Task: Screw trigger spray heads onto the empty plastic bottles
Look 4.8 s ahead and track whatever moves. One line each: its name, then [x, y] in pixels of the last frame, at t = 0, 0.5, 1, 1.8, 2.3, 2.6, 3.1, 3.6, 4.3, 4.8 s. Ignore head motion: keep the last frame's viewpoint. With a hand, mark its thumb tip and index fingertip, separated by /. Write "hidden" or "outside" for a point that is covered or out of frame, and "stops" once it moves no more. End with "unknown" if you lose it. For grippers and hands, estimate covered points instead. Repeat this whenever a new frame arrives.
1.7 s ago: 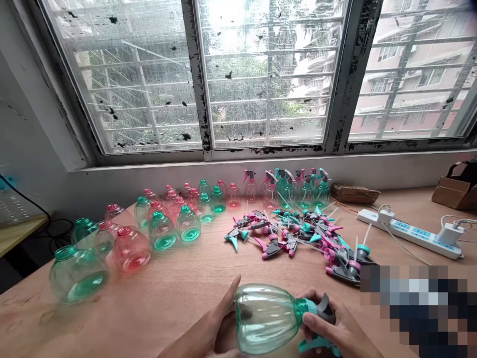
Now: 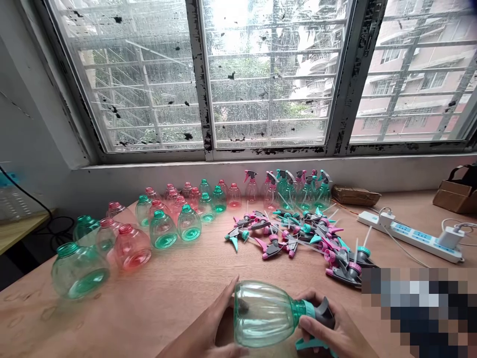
left hand: [238, 355]/[238, 277] [240, 353]/[239, 274] [233, 356]/[238, 276] [235, 340]/[236, 275] [235, 351]/[238, 277] [236, 355]/[233, 273] [237, 352]/[233, 274] stops

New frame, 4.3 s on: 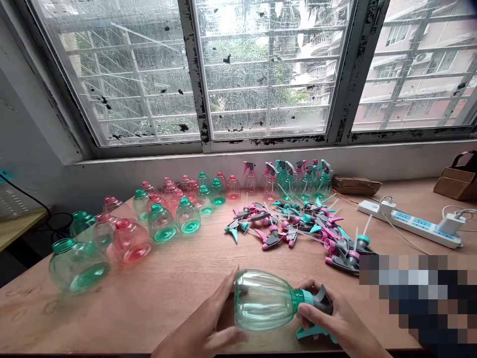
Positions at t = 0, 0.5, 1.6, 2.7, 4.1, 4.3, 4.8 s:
left hand: [236, 336]/[239, 270] [236, 336]/[239, 268] [235, 334]/[237, 267] [238, 333]/[239, 268] [236, 322]/[237, 265] [240, 336]/[235, 262] [240, 340]/[237, 263]

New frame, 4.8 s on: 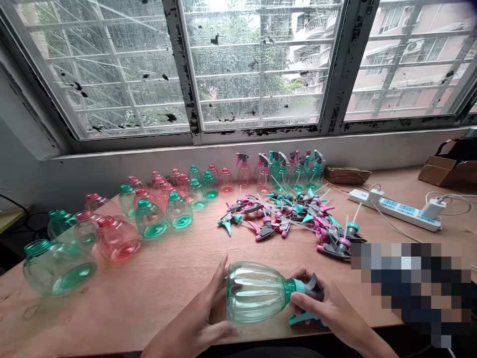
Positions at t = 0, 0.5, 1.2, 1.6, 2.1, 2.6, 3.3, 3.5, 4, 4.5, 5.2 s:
left hand: [231, 333]/[228, 257] [230, 323]/[227, 258] [235, 322]/[228, 258] [231, 327]/[229, 259] [229, 323]/[228, 259] [229, 323]/[228, 261] [231, 325]/[227, 258] [232, 324]/[228, 259] [231, 328]/[232, 262] [227, 324]/[229, 262] [231, 324]/[230, 261]

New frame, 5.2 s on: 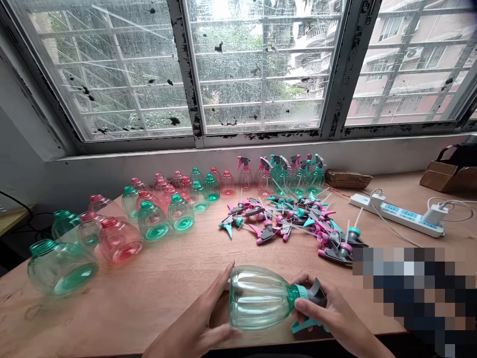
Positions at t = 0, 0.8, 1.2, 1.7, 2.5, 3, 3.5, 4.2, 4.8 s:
green translucent plastic bottle: [259, 297] [258, 298] [257, 299] [257, 299] [257, 302] [256, 299] [248, 292] [249, 297] [262, 255]
teal and gray trigger spray head: [313, 297] [313, 300] [313, 300] [313, 301] [313, 299] [310, 298] [296, 287] [301, 289] [286, 231]
left hand: [233, 328]/[232, 263] [234, 318]/[233, 260] [232, 334]/[233, 266] [233, 335]/[232, 266] [241, 329]/[243, 266] [234, 329]/[230, 264] [228, 311]/[227, 262] [237, 338]/[230, 267] [235, 322]/[235, 264]
right hand: [293, 299]/[291, 294] [291, 303]/[293, 299] [292, 305]/[293, 302] [292, 308]/[294, 304] [290, 316]/[287, 293] [290, 311]/[286, 289] [291, 300]/[287, 274] [298, 293]/[303, 281] [308, 242]/[307, 225]

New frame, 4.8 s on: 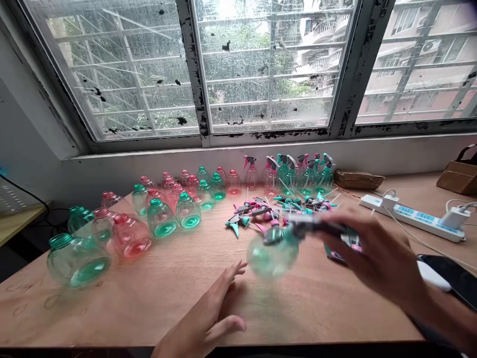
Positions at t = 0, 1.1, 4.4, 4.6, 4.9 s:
green translucent plastic bottle: [272, 254] [254, 184] stops
teal and gray trigger spray head: [297, 231] [256, 166] stops
left hand: [244, 320]/[243, 263] [252, 335]/[265, 303] [226, 276]/[229, 246] [195, 213]/[192, 196] [202, 206]/[200, 195]
right hand: [319, 242]/[319, 225] [253, 171]/[253, 165] unknown

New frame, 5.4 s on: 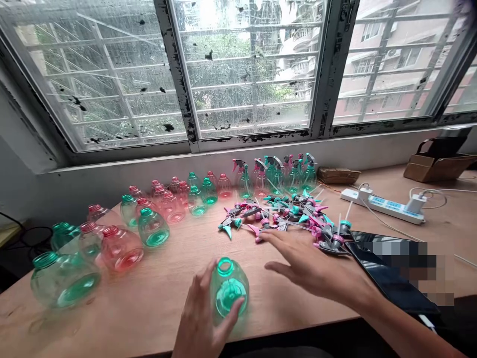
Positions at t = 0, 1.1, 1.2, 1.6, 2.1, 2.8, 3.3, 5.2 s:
green translucent plastic bottle: [230, 290] [234, 278] [234, 281] [236, 286] [236, 286] [260, 289] [270, 277] [269, 278]
teal and gray trigger spray head: [228, 225] [234, 205] [265, 184] [307, 195] [336, 218] [320, 301] [332, 304] [327, 290]
pile of pink and teal spray heads: [289, 216] [289, 216] [289, 216] [289, 216] [289, 216] [289, 216] [294, 217] [297, 231]
left hand: [233, 292]/[216, 258] [241, 294]/[227, 255] [244, 299]/[230, 256] [247, 309]/[232, 258] [247, 309]/[233, 259] [264, 324]/[255, 262] [303, 205]/[304, 199] [282, 206]/[283, 202]
right hand: [268, 264]/[257, 237] [236, 207]/[231, 184] [263, 195]/[263, 170] [290, 211]/[321, 175] [300, 230]/[341, 196] [288, 298]/[292, 266] [300, 295]/[299, 280] [303, 288]/[301, 275]

